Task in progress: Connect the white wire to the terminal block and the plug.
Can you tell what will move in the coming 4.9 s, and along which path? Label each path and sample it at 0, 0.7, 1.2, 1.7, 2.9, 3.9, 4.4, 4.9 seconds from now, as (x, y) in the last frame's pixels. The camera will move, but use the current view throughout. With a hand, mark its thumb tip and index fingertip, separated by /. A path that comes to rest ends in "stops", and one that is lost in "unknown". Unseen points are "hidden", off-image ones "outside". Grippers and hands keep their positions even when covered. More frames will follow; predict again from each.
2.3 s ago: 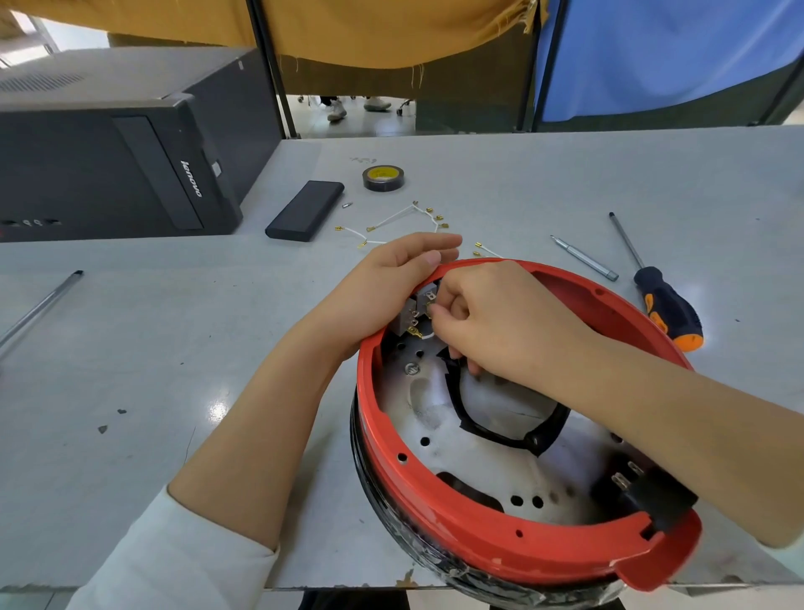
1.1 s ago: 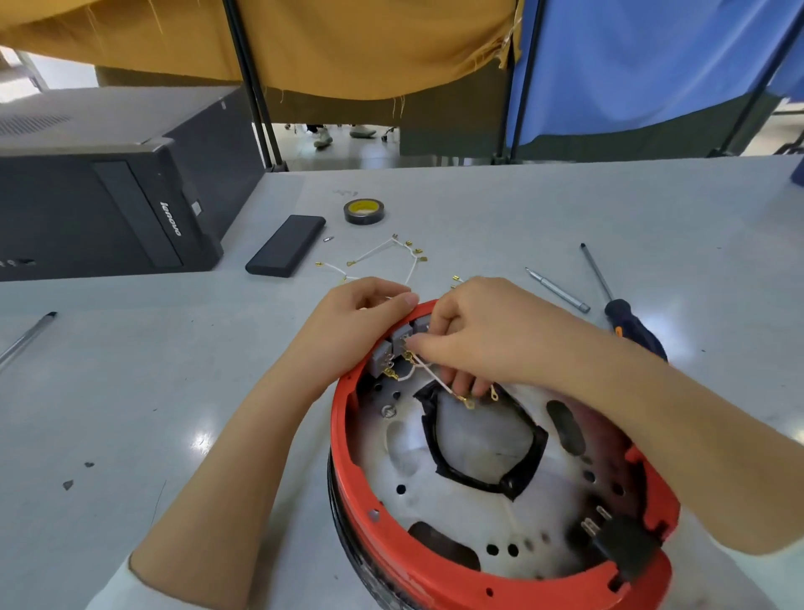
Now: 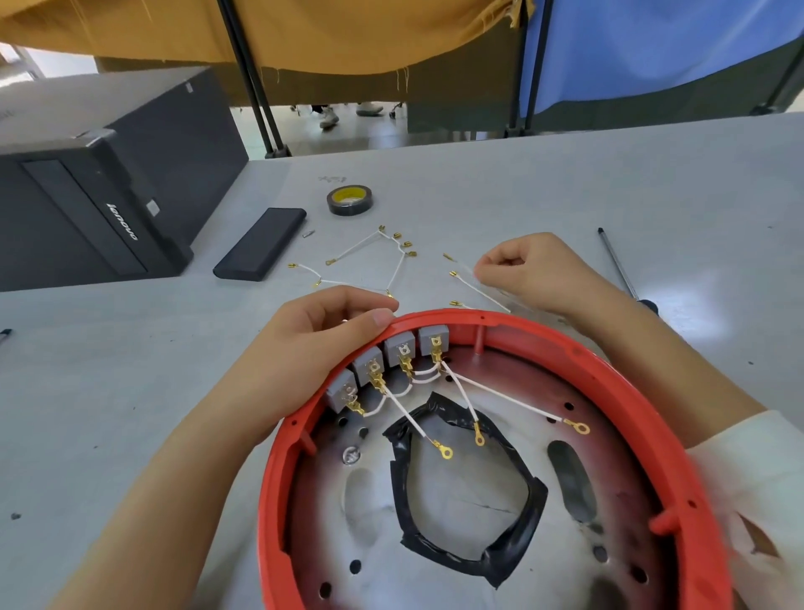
round cooker base with red rim: (490, 484) (492, 484) (498, 498) (486, 548) (494, 514) (496, 522) stops
long white wire with spade terminal: (472, 270) (472, 291) (495, 274) (470, 351) (367, 418) (402, 428) (362, 411) (405, 427)
left hand: (389, 316)/(399, 310) (389, 316)/(403, 314) (383, 274)/(390, 278) (367, 300)/(372, 337) (374, 327)/(396, 323) (381, 328)/(400, 323) stops
right hand: (473, 274)/(474, 282) (448, 279)/(435, 276) (448, 254)/(435, 261) (377, 325)/(365, 321) (370, 416)/(377, 428) (366, 399)/(367, 425) (361, 406)/(366, 424) (361, 392)/(366, 424)

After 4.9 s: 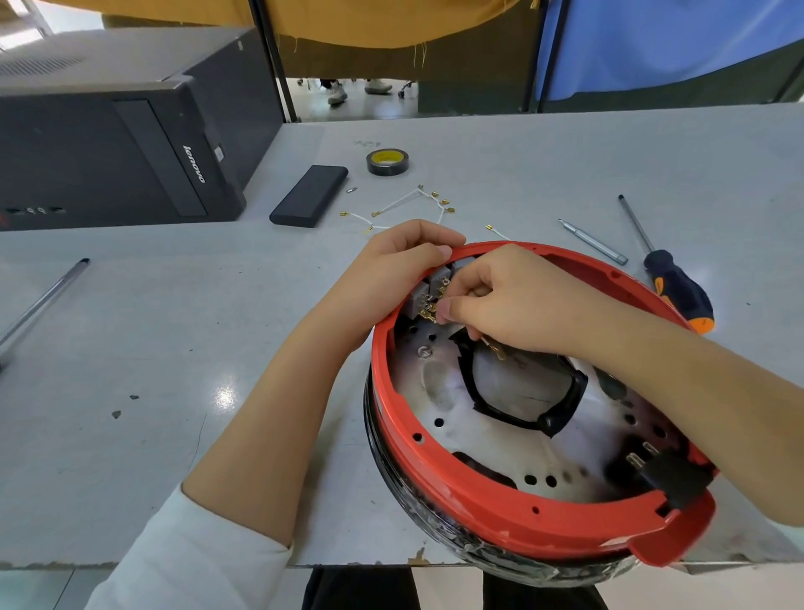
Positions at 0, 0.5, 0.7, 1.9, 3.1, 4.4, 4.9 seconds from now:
round cooker base with red rim: (538, 406) (538, 406) (537, 406) (538, 406) (539, 406) (548, 399) (559, 379)
long white wire with spade terminal: (467, 330) (435, 316) (439, 302) (439, 308) (432, 313) (518, 345) (524, 350)
right hand: (430, 302)/(436, 325) (434, 308)/(442, 319) (444, 292)/(449, 306) (441, 302)/(455, 319) (437, 306)/(446, 320) (523, 226)/(513, 235) (525, 255)/(510, 250)

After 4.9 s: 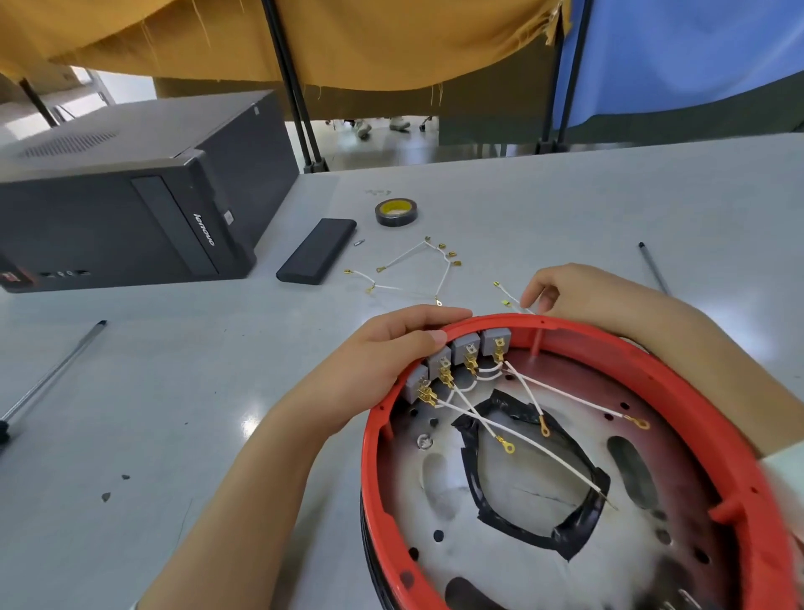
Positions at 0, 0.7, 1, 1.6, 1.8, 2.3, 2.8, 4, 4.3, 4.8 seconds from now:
round cooker base with red rim: (568, 478) (547, 494) (546, 506) (541, 501) (535, 488) (535, 474) (516, 485) (510, 510) stops
short white wire with ring terminal: (479, 415) (458, 433) (462, 446) (465, 463) (457, 442) (456, 415) (455, 404) stops
long white wire with spade terminal: (528, 439) (508, 461) (512, 483) (515, 505) (505, 481) (500, 441) (500, 431) (510, 441) stops
branched white wire harness with brass terminals: (423, 250) (423, 250) (423, 250) (423, 250) (423, 250) (432, 255) (478, 218) (459, 340) (457, 351) (467, 354)
thin white wire with small brass tip: (513, 298) (513, 298) (534, 283) (527, 287) (519, 286) hidden hidden hidden (516, 295) (516, 295)
left hand: (440, 341)/(470, 322) (430, 351)/(462, 335) (438, 359)/(472, 345) (456, 370)/(483, 352) (440, 355)/(465, 338) (424, 335)/(444, 322) (432, 329)/(450, 317) (465, 354)/(420, 380) (421, 249)/(402, 289) (458, 308)/(477, 307)
right hand: (536, 314)/(520, 308) (534, 343)/(527, 321) (549, 297)/(543, 293) (555, 300)/(546, 303) (542, 293)/(534, 295) (437, 312)/(432, 307) (498, 251)/(496, 252) (471, 336)/(473, 356) (484, 351)/(485, 378) (488, 351)/(494, 363)

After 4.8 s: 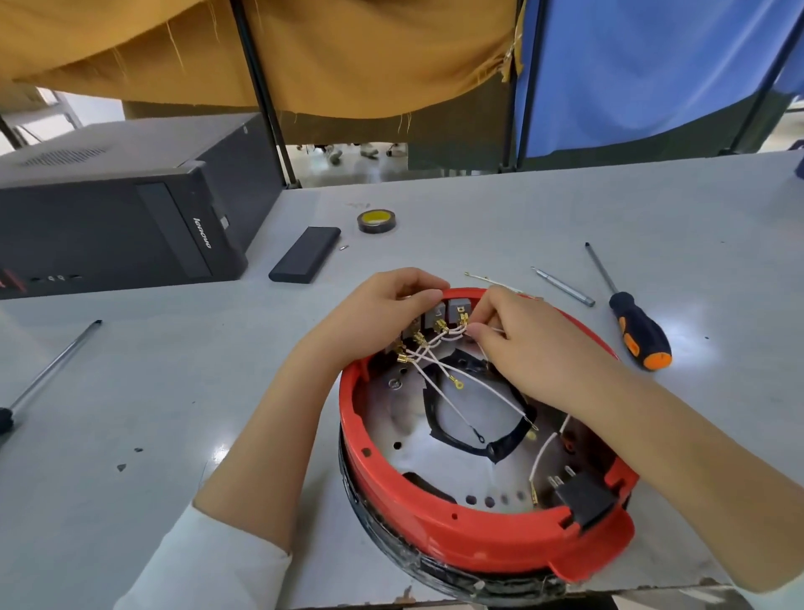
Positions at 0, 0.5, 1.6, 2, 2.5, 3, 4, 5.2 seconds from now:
branched white wire harness with brass terminals: (446, 335) (442, 332) (438, 271) (428, 278) (441, 331) stops
left hand: (439, 287)/(454, 286) (438, 288)/(453, 285) (429, 267)/(443, 267) (431, 282)/(414, 306) (442, 292)/(429, 317) (423, 301)/(446, 284) (423, 302)/(446, 286) (420, 305)/(444, 278)
right hand: (465, 321)/(470, 329) (466, 317)/(468, 326) (429, 297)/(424, 308) (475, 258)/(455, 289) (464, 323)/(473, 333) (469, 325)/(479, 335) (471, 323)/(473, 333) (471, 317)/(472, 330)

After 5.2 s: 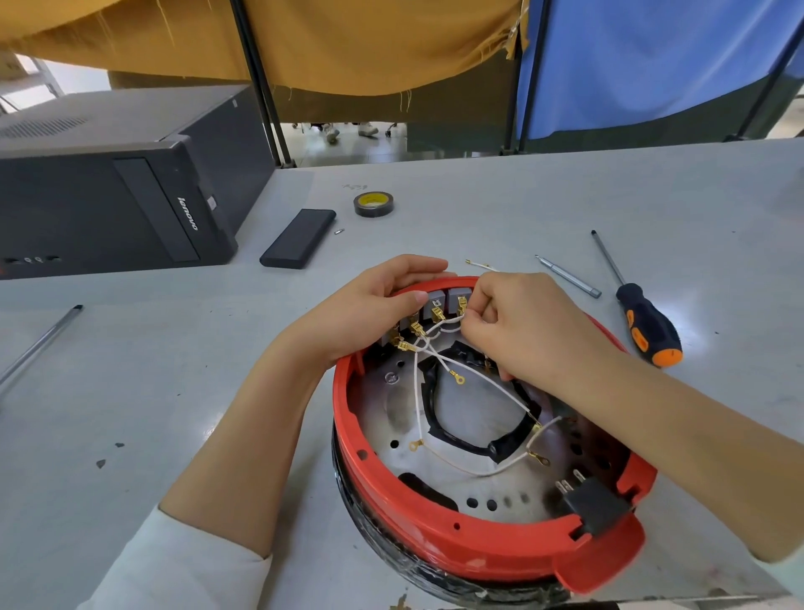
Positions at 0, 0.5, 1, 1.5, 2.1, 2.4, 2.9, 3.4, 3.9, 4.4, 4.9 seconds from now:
left hand: (419, 295)/(445, 267) (420, 295)/(449, 267) (420, 294)/(448, 268) (421, 295)/(448, 269) (421, 297)/(453, 274) stops
right hand: (474, 309)/(474, 323) (474, 306)/(475, 324) (474, 309)/(475, 320) (473, 306)/(474, 317) (460, 302)/(468, 318) (463, 299)/(470, 321) (466, 299)/(471, 322) (470, 316)/(467, 324) (472, 307)/(473, 318) (456, 314)/(448, 305) (446, 315)/(456, 322)

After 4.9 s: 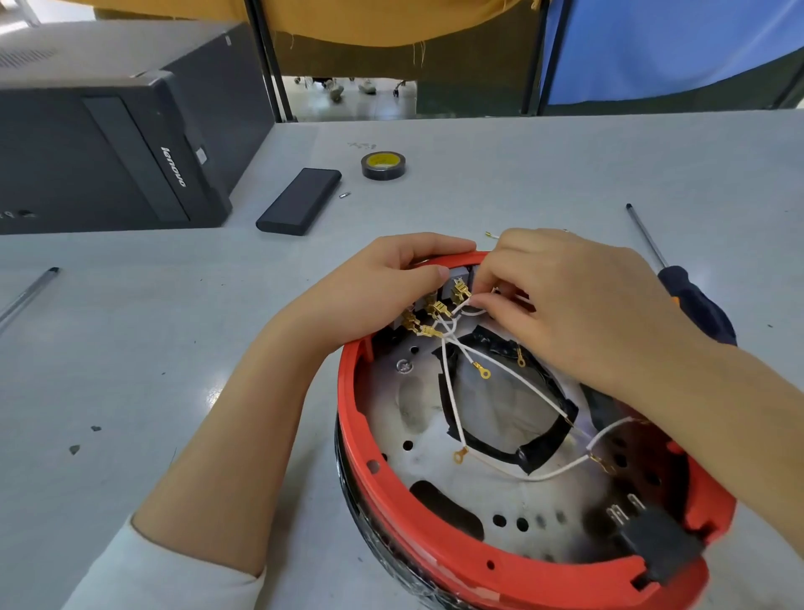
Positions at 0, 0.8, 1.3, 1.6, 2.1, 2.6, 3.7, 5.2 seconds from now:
right hand: (471, 295)/(482, 304) (463, 277)/(479, 290) (458, 273)/(475, 293) (460, 274)/(479, 288) (468, 277)/(488, 291) (462, 299)/(477, 304) (464, 279)/(481, 298) (472, 293)/(481, 312)

